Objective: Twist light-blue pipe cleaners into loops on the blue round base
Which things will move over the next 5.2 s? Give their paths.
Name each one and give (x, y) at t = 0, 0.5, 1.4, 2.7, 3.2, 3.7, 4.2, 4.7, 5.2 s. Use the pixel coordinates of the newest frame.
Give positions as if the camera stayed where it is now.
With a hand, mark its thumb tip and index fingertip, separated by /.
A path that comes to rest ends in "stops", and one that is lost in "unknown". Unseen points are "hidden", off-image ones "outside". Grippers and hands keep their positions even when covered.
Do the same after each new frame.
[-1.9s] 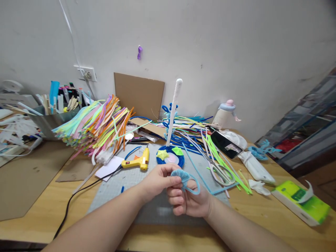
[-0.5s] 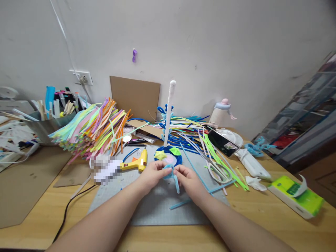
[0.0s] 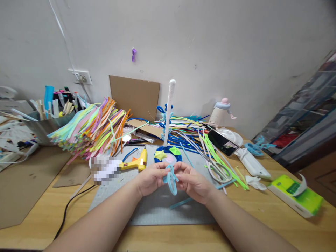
light-blue looped pipe cleaner piece: (171, 179) (165, 186) (168, 199) (172, 183) (174, 177) (171, 177) (171, 175) (171, 177) (171, 178)
left hand: (171, 171)/(173, 170) (172, 179)/(174, 182) (173, 186)/(176, 185) (172, 171)/(172, 172) (173, 169)/(171, 169) (173, 170)/(170, 169) (174, 170)/(169, 172) (175, 171)/(172, 172) (175, 171)/(172, 172)
right hand: (176, 177)/(174, 172) (177, 188)/(173, 188) (179, 192)/(180, 195) (175, 178)/(174, 174) (176, 169)/(173, 175) (171, 176)/(174, 178) (171, 176)/(173, 175) (173, 174)/(173, 178) (172, 172)/(175, 174)

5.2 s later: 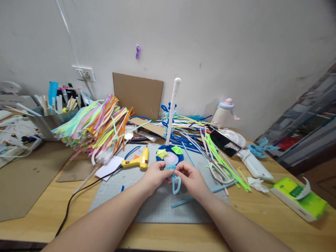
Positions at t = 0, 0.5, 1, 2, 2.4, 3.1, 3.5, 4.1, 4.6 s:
light-blue looped pipe cleaner piece: (174, 177) (174, 173) (173, 171) (175, 170) (175, 168) (174, 170) stops
right hand: (174, 171)/(177, 173) (179, 168)/(179, 171) (179, 169)/(180, 171) (180, 167)/(181, 170) (181, 169)/(180, 170) (179, 168)/(180, 171) (180, 168)/(180, 171) (180, 168)/(181, 170) (184, 162)/(182, 165)

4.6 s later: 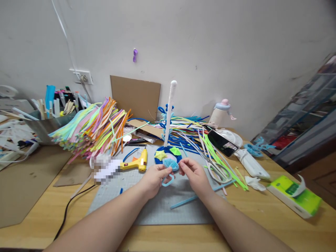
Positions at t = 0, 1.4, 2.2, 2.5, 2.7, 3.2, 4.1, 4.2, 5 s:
light-blue looped pipe cleaner piece: (170, 170) (171, 175) (170, 176) (170, 177) (170, 173) stops
left hand: (174, 168)/(173, 173) (177, 174)/(171, 178) (178, 175)/(171, 179) (179, 176)/(176, 179) (176, 171)/(176, 176) (175, 168)/(174, 169) (175, 170)/(177, 170) (176, 171)/(178, 170) (174, 169)/(171, 170)
right hand: (181, 163)/(180, 166) (174, 170)/(179, 175) (174, 169)/(179, 176) (173, 170)/(177, 176) (173, 171)/(175, 173) (175, 169)/(177, 168) (177, 167)/(176, 168) (178, 167)/(177, 168) (174, 171)/(173, 174)

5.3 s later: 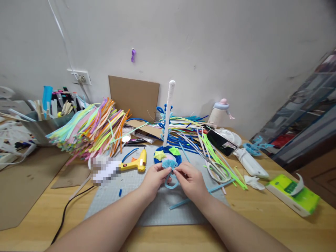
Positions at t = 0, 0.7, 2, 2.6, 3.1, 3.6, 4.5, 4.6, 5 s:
light-blue looped pipe cleaner piece: (170, 172) (168, 172) (170, 173) (169, 171) (168, 171) (169, 175) (169, 188) stops
straight light-blue pipe cleaner: (186, 157) (186, 157) (186, 157) (186, 157) (186, 157) (186, 157) (186, 157) (186, 157) (188, 146)
left hand: (173, 168)/(173, 169) (173, 168)/(170, 171) (176, 171)/(173, 174) (174, 170)/(171, 171) (174, 169)/(167, 172) (172, 168)/(170, 160) (169, 184)/(172, 181) (169, 184)/(173, 182) (168, 184)/(171, 184)
right hand: (176, 171)/(174, 176) (174, 174)/(170, 177) (174, 170)/(176, 172) (174, 170)/(174, 173) (174, 171)/(174, 173) (176, 170)/(174, 172) (186, 156)/(186, 160) (188, 154)/(188, 156) (186, 154)/(184, 148)

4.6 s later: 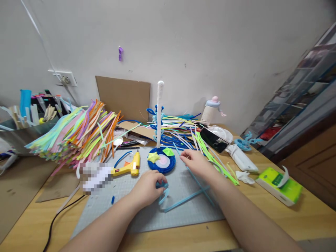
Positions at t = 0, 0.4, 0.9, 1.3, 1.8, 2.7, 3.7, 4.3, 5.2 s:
light-blue looped pipe cleaner piece: (163, 192) (162, 192) (159, 182) (163, 175) (166, 180) (164, 183) (165, 180) stops
straight light-blue pipe cleaner: (198, 182) (179, 150) (199, 135) (171, 162) (215, 194) (213, 198) (211, 196) (210, 196) (216, 200)
left hand: (163, 188)/(167, 185) (162, 188)/(165, 188) (164, 178)/(161, 176) (164, 171)/(160, 169) (166, 173)/(162, 172) (165, 177)/(165, 172) (169, 176)/(164, 173) (167, 176)/(168, 178) (164, 176)/(165, 175)
right hand: (181, 156)/(181, 157) (179, 154)/(178, 149) (200, 121)/(195, 124) (174, 165)/(167, 163) (174, 175)/(169, 175) (167, 177)/(166, 178) (167, 176)/(166, 176) (169, 172)/(170, 175) (165, 176)/(169, 175)

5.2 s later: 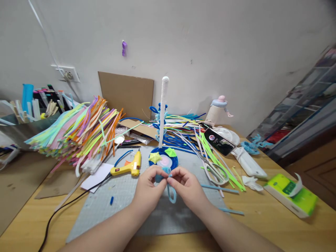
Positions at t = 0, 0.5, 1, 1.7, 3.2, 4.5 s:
straight light-blue pipe cleaner: (223, 210) (229, 211) (232, 211) (233, 214) (232, 214) hidden
right hand: (168, 179)/(172, 178) (169, 177)/(170, 178) (168, 179)/(172, 180) (168, 181)/(172, 182) (167, 180)/(171, 182) (168, 186)/(171, 192)

